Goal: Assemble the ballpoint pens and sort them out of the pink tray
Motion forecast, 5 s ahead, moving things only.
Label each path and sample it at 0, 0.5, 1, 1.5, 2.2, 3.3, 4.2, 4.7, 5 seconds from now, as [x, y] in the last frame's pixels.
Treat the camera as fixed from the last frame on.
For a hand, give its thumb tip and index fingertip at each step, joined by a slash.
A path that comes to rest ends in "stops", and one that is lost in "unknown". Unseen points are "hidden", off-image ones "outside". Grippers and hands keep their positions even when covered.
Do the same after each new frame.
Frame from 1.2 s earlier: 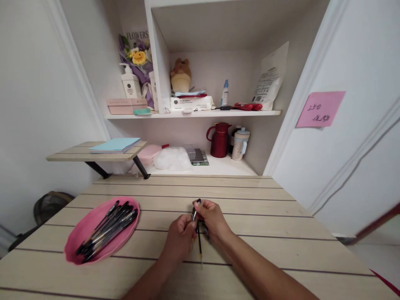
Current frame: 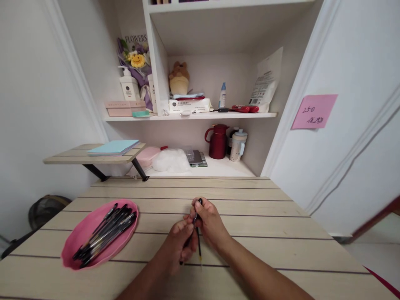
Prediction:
clear ballpoint pen: [191, 231] [194, 246] [194, 243] [190, 239] [188, 235] [189, 239] [176, 227] [154, 217] [171, 221]
clear and black pen cap: hidden hidden [210, 206] [206, 206] [203, 208] [215, 201] [205, 214] hidden hidden
left hand: [195, 224]/[197, 237] [202, 235]/[205, 242] [199, 230]/[204, 229] [194, 223]/[199, 229] [194, 224]/[196, 231] [193, 223]/[198, 234] [182, 218]/[182, 225] [158, 219]/[159, 208] [170, 226]/[174, 214]
right hand: [197, 201]/[194, 205] [213, 189]/[211, 206] [206, 192]/[205, 203] [196, 206]/[197, 210] [194, 208]/[192, 211] [204, 198]/[203, 200] [202, 221]/[204, 220] [209, 220]/[204, 216] [211, 214]/[207, 214]

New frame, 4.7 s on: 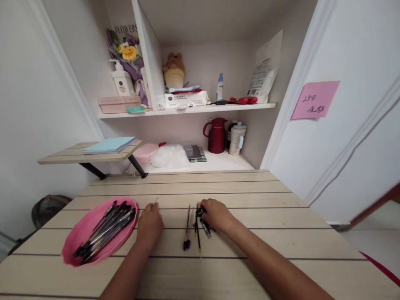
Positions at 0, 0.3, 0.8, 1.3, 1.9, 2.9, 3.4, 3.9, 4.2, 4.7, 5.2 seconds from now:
clear ballpoint pen: [153, 212] [170, 216] [186, 224] [186, 224] hidden hidden hidden hidden hidden hidden hidden
clear ballpoint pen: hidden hidden hidden [147, 196] [189, 240] [189, 230] [182, 221] [184, 222] [182, 222] [186, 220] [189, 225]
clear and black pen cap: hidden hidden hidden hidden [219, 197] [219, 205] [218, 209] stops
small metal pen tip: hidden hidden hidden hidden [331, 277] [331, 277] [331, 277] [261, 231] [220, 225] stops
left hand: [158, 214]/[159, 204] [169, 221]/[174, 209] unknown
right hand: [208, 214]/[203, 210] [210, 208]/[206, 208] [211, 205]/[207, 206] [202, 191]/[199, 194] [216, 183]/[216, 183] [193, 203]/[193, 208] [306, 233]/[312, 236] [265, 237]/[263, 240] [225, 223]/[226, 225] [226, 207]/[223, 211] [230, 222]/[230, 223]

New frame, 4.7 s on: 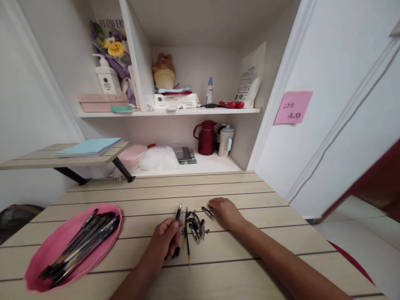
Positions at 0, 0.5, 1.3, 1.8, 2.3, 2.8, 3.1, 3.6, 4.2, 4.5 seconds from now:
clear ballpoint pen: [174, 227] [176, 232] [176, 246] [178, 257] [177, 242] [177, 242] [177, 243] [178, 244] [186, 265] [185, 266]
black ink refill: hidden hidden hidden [200, 213] [216, 212] [221, 235] [221, 237] [222, 241] [203, 233] [205, 247]
left hand: [180, 223]/[182, 227] [183, 226]/[184, 231] [186, 226]/[190, 235] [188, 230]/[196, 239] [186, 232]/[186, 240] [186, 233]/[187, 230] [186, 234]/[188, 230] [187, 237]/[189, 235] [199, 242]/[204, 248] [198, 241]/[200, 246]
right hand: [215, 209]/[213, 214] [219, 225]/[219, 226] [192, 209]/[190, 214] [203, 200]/[202, 197] [217, 190]/[216, 192] [203, 220]/[204, 216] [203, 217]/[205, 221] [204, 210]/[203, 215] [201, 207]/[201, 210] [206, 218]/[207, 219]

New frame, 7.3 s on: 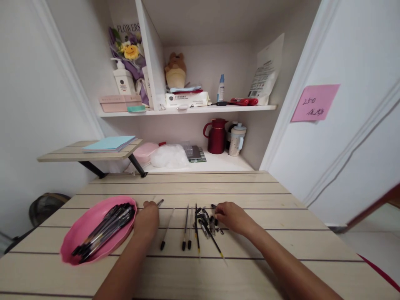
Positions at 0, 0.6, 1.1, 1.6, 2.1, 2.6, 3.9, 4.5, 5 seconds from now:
clear ballpoint pen: [152, 210] [168, 219] [184, 226] [178, 232] [183, 233] [188, 235] [187, 245] [179, 240] [175, 241]
left hand: [151, 211]/[154, 210] [165, 221]/[167, 223] [190, 227]/[189, 230] [186, 224]/[188, 230] [193, 233]/[189, 230] [196, 230]/[197, 238] [197, 230]/[201, 242] [190, 230]/[192, 235] [186, 232]/[184, 232]
right hand: [218, 217]/[217, 219] [216, 216]/[217, 221] [199, 213]/[199, 217] [222, 211]/[220, 209] [213, 217]/[216, 220] [201, 218]/[205, 223] [203, 224]/[205, 224] [220, 204]/[222, 205] [225, 211]/[228, 214]

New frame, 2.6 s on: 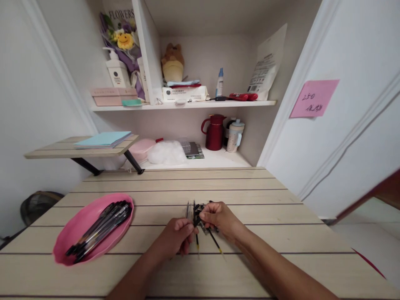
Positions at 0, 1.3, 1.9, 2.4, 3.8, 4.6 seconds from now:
clear ballpoint pen: [186, 232] [185, 242] [177, 237] [173, 239] [171, 230] [171, 230]
black ink refill: hidden hidden [212, 203] [216, 206] [228, 226] [230, 224]
left hand: [195, 227]/[196, 235] [195, 227]/[199, 239] [188, 227]/[190, 232] [184, 229]/[182, 229] [170, 214]/[170, 212] [101, 219]/[103, 219]
right hand: [199, 215]/[204, 220] [201, 221]/[203, 221] [218, 200]/[220, 201] [223, 207]/[226, 210] [219, 215]/[217, 214] [225, 202]/[226, 207]

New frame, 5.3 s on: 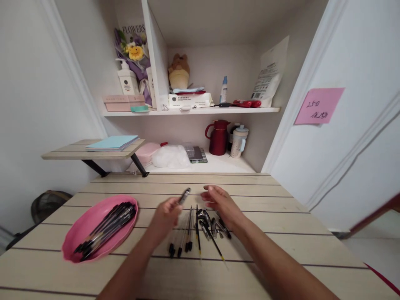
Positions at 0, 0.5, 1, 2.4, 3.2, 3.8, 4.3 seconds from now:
clear ballpoint pen: [177, 205] [181, 241] [185, 228] [183, 229] stops
clear and black pen cap: hidden [231, 192] [207, 203] hidden hidden hidden hidden
left hand: [179, 207]/[179, 205] [193, 228]/[193, 236] [191, 227]/[192, 225] [189, 215]/[195, 227] [188, 218]/[194, 226] [189, 217]/[195, 226] [192, 220]/[195, 227]
right hand: [211, 189]/[207, 193] [239, 171]/[236, 181] [205, 196]/[207, 201] [196, 208]/[197, 207] [197, 210]/[198, 210] [197, 208]/[197, 205] [196, 204]/[200, 210]

